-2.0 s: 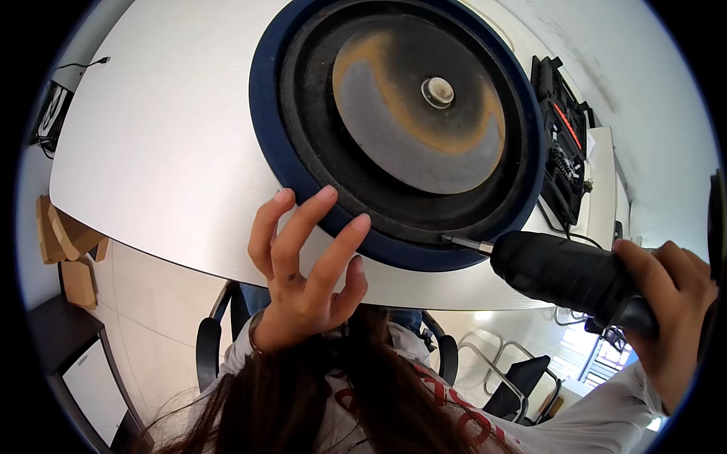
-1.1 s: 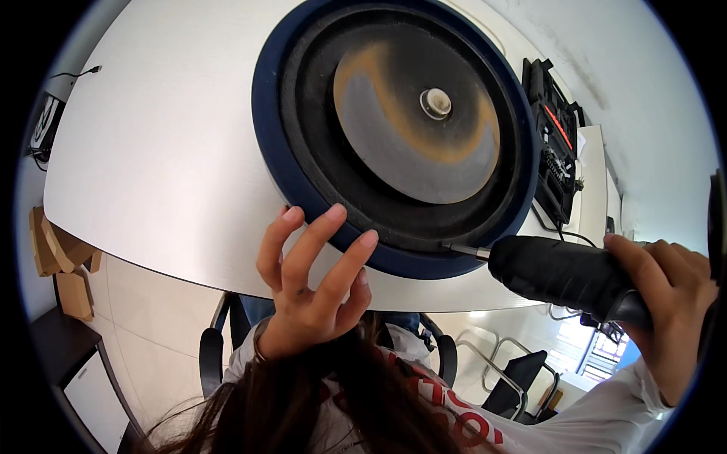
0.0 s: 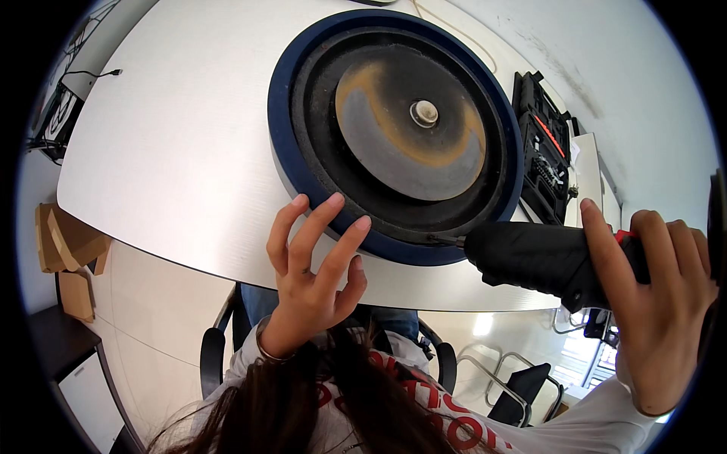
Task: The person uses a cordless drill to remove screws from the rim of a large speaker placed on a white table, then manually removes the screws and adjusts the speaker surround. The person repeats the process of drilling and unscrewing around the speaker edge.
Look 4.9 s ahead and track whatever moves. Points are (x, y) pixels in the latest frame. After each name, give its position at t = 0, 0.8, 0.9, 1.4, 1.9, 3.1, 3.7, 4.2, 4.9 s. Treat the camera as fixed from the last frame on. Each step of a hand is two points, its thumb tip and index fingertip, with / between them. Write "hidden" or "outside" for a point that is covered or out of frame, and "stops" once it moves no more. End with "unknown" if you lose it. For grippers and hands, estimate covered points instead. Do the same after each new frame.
straight black and red cordless screwdriver: (557, 263) (482, 252) (472, 254) (440, 276) (419, 296) (408, 308) (393, 318) stops
silver screwdriver bit: (444, 239) (419, 193) (409, 192) (351, 233) (341, 219) (346, 228) (195, 329) (353, 350) (338, 354)
left hand: (342, 258)/(364, 223) (324, 267)/(321, 217) (330, 263)/(325, 208) (376, 256)/(373, 239) (369, 246)/(353, 234) (350, 256)/(360, 213) (166, 369)/(178, 268) (367, 371)/(328, 327) (371, 371)/(316, 337)
right hand: (624, 273)/(605, 210) (473, 300)/(492, 250) (464, 304)/(483, 250) (442, 328)/(456, 265) (440, 354)/(419, 302) (460, 353)/(389, 327) (415, 373)/(384, 319) (403, 373)/(384, 311) (399, 376)/(389, 306)

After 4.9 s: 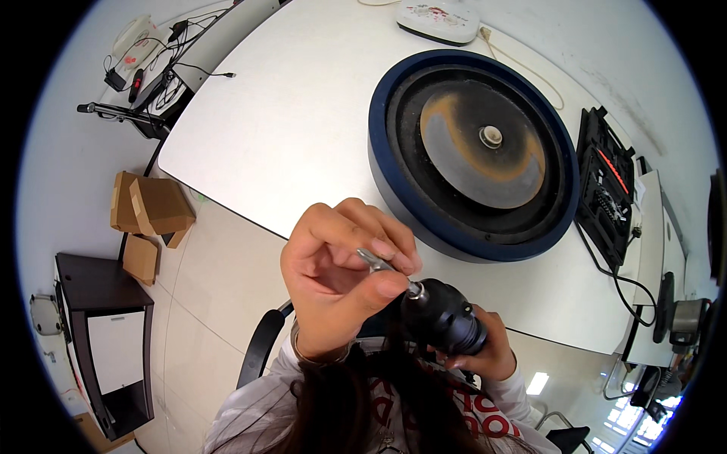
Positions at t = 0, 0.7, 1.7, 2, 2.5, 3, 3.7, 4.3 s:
straight black and red cordless screwdriver: (445, 318) (438, 305) (473, 271) (470, 273) (444, 266) (410, 312) (457, 286) (442, 293)
silver screwdriver bit: (385, 269) (379, 234) (477, 157) (469, 147) (414, 133) (243, 152) (271, 170) (346, 204)
left hand: (408, 291)/(373, 252) (396, 257)/(392, 236) (391, 216)/(401, 165) (400, 218)/(409, 167) (422, 220)/(414, 164) (235, 163)/(268, 150) (260, 175)/(285, 166) (338, 207)/(364, 216)
right hand: (436, 370)/(443, 302) (423, 348)/(455, 283) (473, 321)/(446, 292) (505, 317)/(433, 281) (462, 315)/(418, 293) (429, 368)/(410, 318) (446, 358)/(434, 300) (427, 326)/(457, 275)

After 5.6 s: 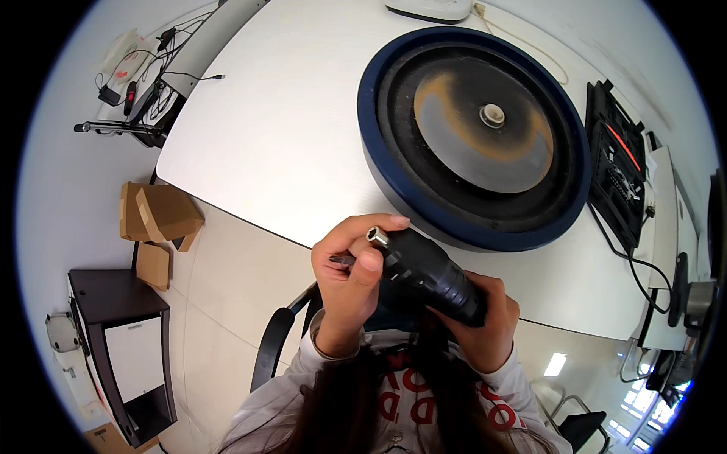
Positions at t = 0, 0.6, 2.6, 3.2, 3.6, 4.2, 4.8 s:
straight black and red cordless screwdriver: (432, 276) (449, 296) (484, 81) (258, 11) (261, 20) stops
silver screwdriver bit: (343, 261) (354, 281) (224, 121) hidden hidden hidden hidden
black charging cable: (208, 78) (208, 78) (208, 78) (235, 74) (224, 54) stops
left hand: (371, 258)/(394, 218) (392, 284)/(414, 246) (227, 115)/(224, 99) (236, 79)/(229, 79) (229, 55)/(223, 57) stops
right hand: (445, 312)/(467, 273) (454, 306)/(477, 279) (538, 72)/(451, 68) outside/(254, 6) (264, 7)/(257, 12) (255, 11)/(252, 19) (247, 15)/(254, 19)

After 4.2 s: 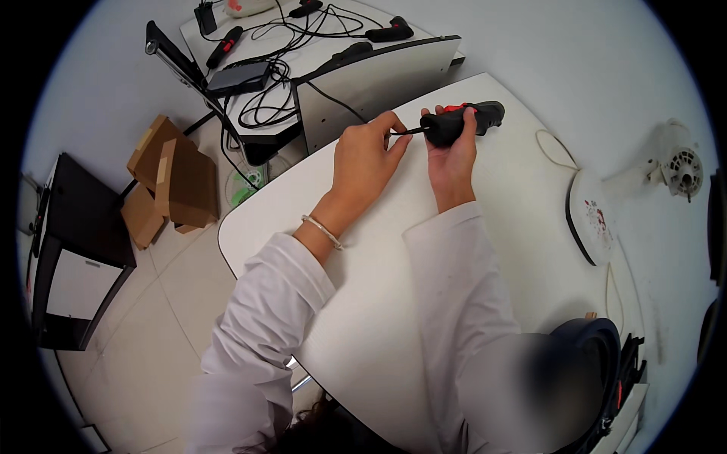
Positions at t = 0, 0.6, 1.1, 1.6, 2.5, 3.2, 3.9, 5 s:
straight black and red cordless screwdriver: (462, 123) (462, 119) (456, 115) (454, 112) (458, 114) (423, 59) (300, 61) (302, 67)
black charging cable: (403, 133) (403, 134) (402, 138) (403, 140) (404, 150) (373, 137) (242, 143) (236, 169)
left hand: (406, 139)/(397, 136) (401, 141)/(391, 137) (399, 145)/(390, 145) (402, 148)/(387, 150) (408, 158)/(395, 157) (416, 130)/(388, 111) (295, 83)/(272, 78) (380, 95)/(386, 76)
right hand: (472, 109)/(455, 108) (461, 105)/(455, 107) (454, 103)/(449, 106) (446, 102)/(446, 105) (444, 111)/(449, 111) (440, 82)/(410, 60) (410, 125)/(409, 113) (409, 99)/(381, 103)

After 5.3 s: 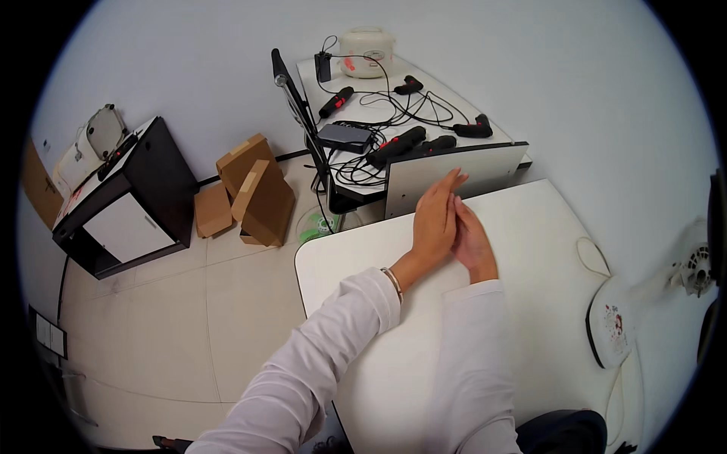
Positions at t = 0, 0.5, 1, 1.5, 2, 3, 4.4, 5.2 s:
pistol-grip black and red cordless screwdriver: (476, 129) (476, 129) (482, 128) (475, 132) (478, 77) (494, 101) stops
long black charging cable: (444, 127) (444, 127) (452, 130) (460, 133) (469, 137) (465, 148) stops
left hand: (450, 196)/(455, 168) (500, 161)/(488, 137) (465, 138)/(461, 122) (462, 144)/(458, 129) (478, 97)/(479, 96) (473, 97)/(494, 114) (470, 95)/(495, 113) (478, 95)/(499, 115)
right hand: (460, 194)/(441, 192) (508, 214)/(494, 212) (512, 230)/(497, 232) (515, 238)/(499, 240) (508, 240)/(496, 241) (509, 247)/(497, 249) stops

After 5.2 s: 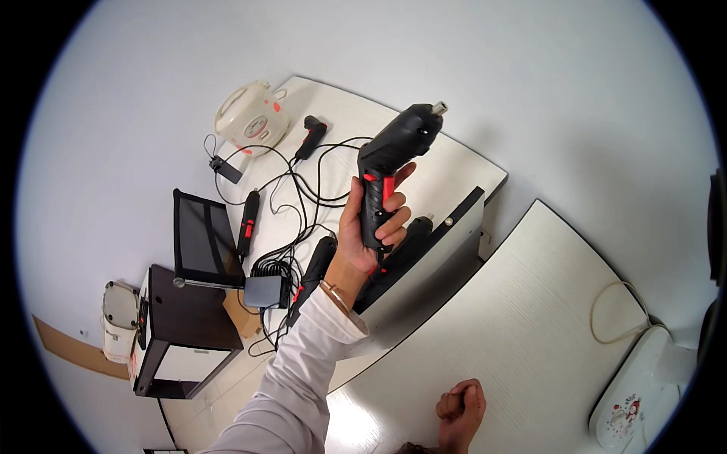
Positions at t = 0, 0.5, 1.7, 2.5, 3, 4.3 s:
pistol-grip black and red cordless screwdriver: (384, 159) (407, 169) (401, 166) (329, 166) (303, 224) outside
long black charging cable: (379, 261) (402, 257) (421, 242) (377, 269) hidden (373, 442)
left hand: (350, 175)/(410, 168) (392, 179)/(429, 177) (408, 179)/(416, 165) (315, 168)/(327, 160) (301, 266)/(319, 224) outside
right hand: (475, 384)/(455, 396) (478, 375)/(464, 380) (410, 238)/(418, 256) (372, 285)/(389, 304) (416, 287)/(394, 303) unknown

